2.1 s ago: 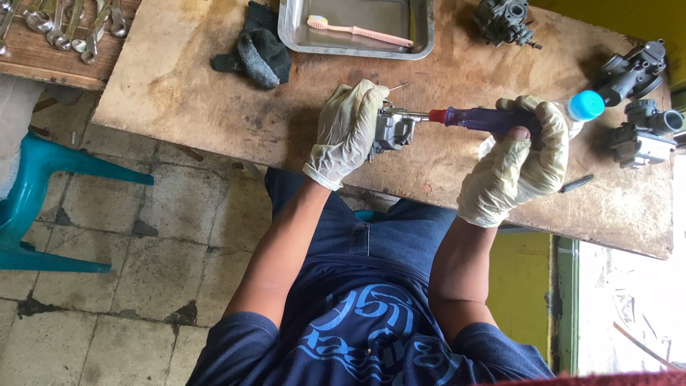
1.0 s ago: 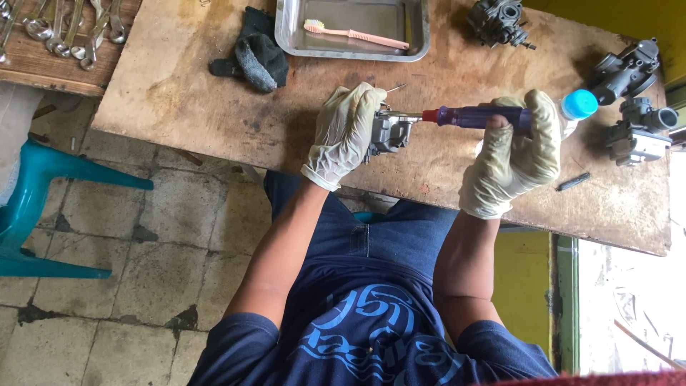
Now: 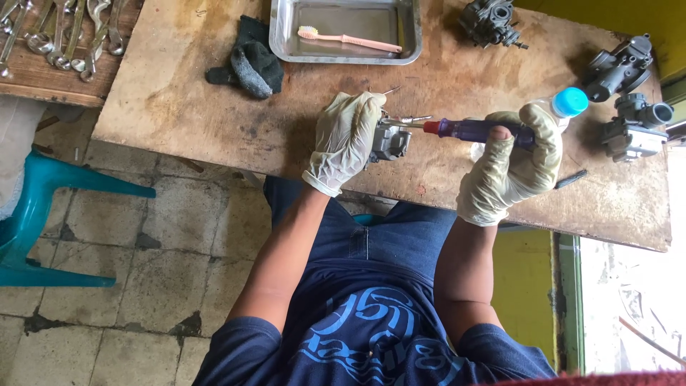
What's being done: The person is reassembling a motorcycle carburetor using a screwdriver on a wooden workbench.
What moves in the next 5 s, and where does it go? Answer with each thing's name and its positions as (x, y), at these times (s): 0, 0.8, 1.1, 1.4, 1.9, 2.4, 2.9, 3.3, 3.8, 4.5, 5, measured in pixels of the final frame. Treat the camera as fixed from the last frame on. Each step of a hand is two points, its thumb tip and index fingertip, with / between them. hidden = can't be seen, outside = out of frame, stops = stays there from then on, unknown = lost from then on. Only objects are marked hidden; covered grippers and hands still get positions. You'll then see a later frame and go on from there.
grey metal carburetor: (387, 139) (382, 135) (371, 126) (371, 125) (372, 123) (372, 126) (374, 126) (373, 127) (373, 124) stops
purple and red screwdriver: (459, 129) (483, 183) (473, 167) (459, 129) (441, 124) (441, 132) (447, 138) (449, 136) (443, 135) (436, 135) (436, 132)
left hand: (369, 104)/(384, 102) (371, 96)/(378, 113) (362, 78)/(370, 100) (361, 78)/(369, 102) (359, 73)/(369, 100) (358, 75)/(370, 103) (363, 74)/(376, 101) (366, 73)/(377, 100) (364, 72)/(376, 97) (360, 75)/(373, 97) (358, 73)/(373, 95)
right hand: (500, 127)/(528, 115) (523, 166)/(509, 153) (549, 163)/(528, 145) (546, 116)/(524, 112) (511, 101)/(508, 87) (488, 131)/(512, 113) (481, 124)/(508, 118) (496, 136)/(524, 115) (509, 131)/(507, 130) (511, 129)/(503, 123) (496, 125)/(506, 111)

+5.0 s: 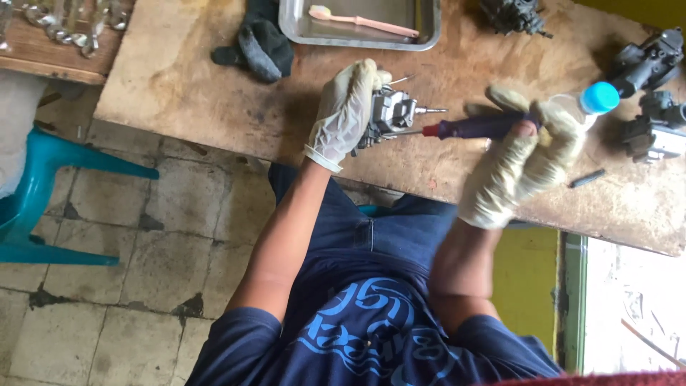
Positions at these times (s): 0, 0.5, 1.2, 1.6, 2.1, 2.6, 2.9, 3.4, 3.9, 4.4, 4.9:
grey metal carburetor: (389, 113) (405, 130) (408, 132) (408, 131) (406, 131) (407, 131) (407, 130) (408, 129) (406, 124) stops
purple and red screwdriver: (459, 129) (463, 188) (465, 182) (463, 182) (452, 183) (453, 182) (451, 178) (448, 182) (472, 177) (443, 137) hidden
left hand: (377, 61)/(390, 85) (395, 86)/(393, 110) (397, 93)/(405, 105) (399, 90)/(400, 107) (396, 90)/(397, 110) (397, 89)/(396, 110) (396, 86)/(395, 110) (396, 86)/(397, 106) (389, 82)/(398, 102) (401, 82)/(400, 96) (400, 82)/(400, 94)
right hand: (526, 124)/(538, 109) (475, 197)/(477, 188) (470, 199)/(479, 174) (459, 192)/(455, 172) (458, 185)/(466, 177) (450, 179)/(471, 181) (457, 171)/(467, 175) (446, 175)/(464, 176) (473, 177)/(484, 161) (445, 148)/(450, 132) (444, 118)/(446, 112)

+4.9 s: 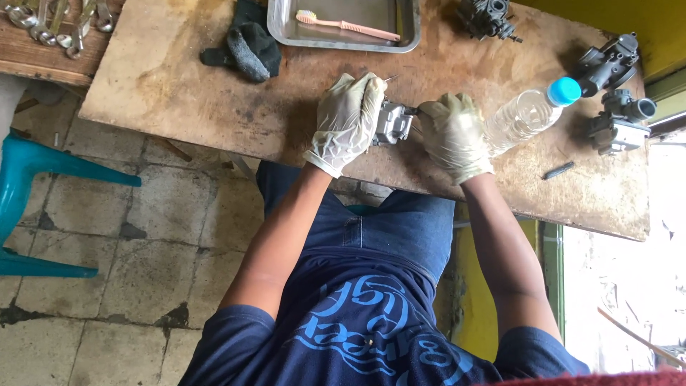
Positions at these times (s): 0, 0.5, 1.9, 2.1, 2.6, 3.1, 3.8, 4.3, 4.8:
small black-handled screwdriver: (413, 110) (423, 143) (417, 165) (410, 170) (416, 162) (418, 157) (405, 155) (420, 152) (415, 156)
right hand: (423, 120)/(425, 114) (424, 147)/(431, 143) (418, 167)/(413, 156) (414, 173)/(408, 164) (418, 166)/(410, 156) (417, 159)/(414, 152) (419, 168)/(419, 160) (423, 158)/(426, 138) (413, 162)/(411, 153)

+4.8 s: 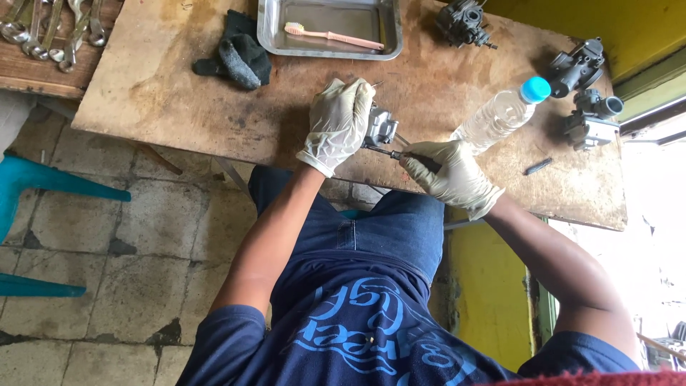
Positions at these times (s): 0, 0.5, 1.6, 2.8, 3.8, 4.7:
purple and red screwdriver: (413, 150) (413, 150) (413, 150) (435, 161) (426, 182) (419, 175)
small black-handled screwdriver: (403, 157) (398, 158) (420, 150) (416, 136) stops
right hand: (401, 163)/(399, 155) (404, 164)/(401, 149) (422, 156)/(427, 147) (430, 168)/(430, 157) (421, 198)/(415, 176) (422, 180)/(409, 175)

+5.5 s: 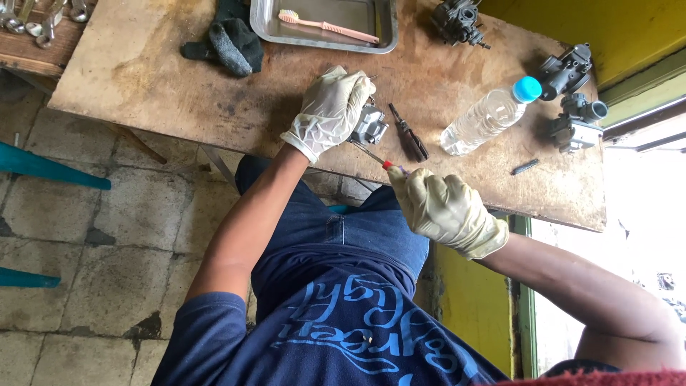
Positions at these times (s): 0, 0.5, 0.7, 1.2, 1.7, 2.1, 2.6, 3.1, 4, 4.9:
grey metal carburetor: (368, 124) (369, 122) (367, 121) (367, 123) (367, 122) (368, 124) (369, 122) (367, 122) (367, 124) (353, 123)
purple and red screwdriver: (401, 172) (407, 177) (410, 171) (409, 173) (409, 177) (411, 171) (411, 168) (407, 168) (425, 144) (442, 173)
right hand: (417, 176)/(392, 164) (411, 186)/(427, 172) (422, 179)/(444, 176) (417, 187)/(427, 173) (421, 187)/(420, 184) (423, 179)/(419, 168) (421, 175)/(415, 160) (418, 180)/(412, 163) (439, 155)/(442, 139) (451, 187)/(457, 171)

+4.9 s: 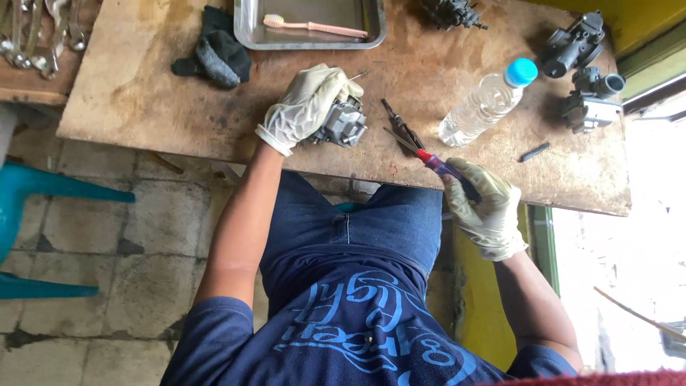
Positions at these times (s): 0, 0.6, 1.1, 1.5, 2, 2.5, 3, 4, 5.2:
grey metal carburetor: (340, 121) (334, 120) (341, 125) (341, 126) (344, 122) (345, 123) (346, 124) (348, 123) (333, 100)
purple and red screwdriver: (437, 165) (402, 172) (399, 170) (399, 169) (401, 163) (408, 158) (403, 159) (412, 159) (413, 83)
left hand: (340, 75)/(359, 94) (340, 70)/(339, 99) (347, 76)/(339, 106) (346, 75)/(359, 102) (364, 72)/(357, 96) (357, 75)/(353, 99) (342, 76)/(360, 94) (338, 69)/(356, 90) (324, 53)/(325, 69)
right hand: (447, 179)/(453, 162) (410, 185)/(416, 168) (403, 182)/(410, 170) (407, 180)/(411, 166) (407, 174)/(404, 159) (405, 168)/(417, 147) (413, 156)/(418, 158) (426, 165)/(422, 146) (434, 62)/(469, 48)

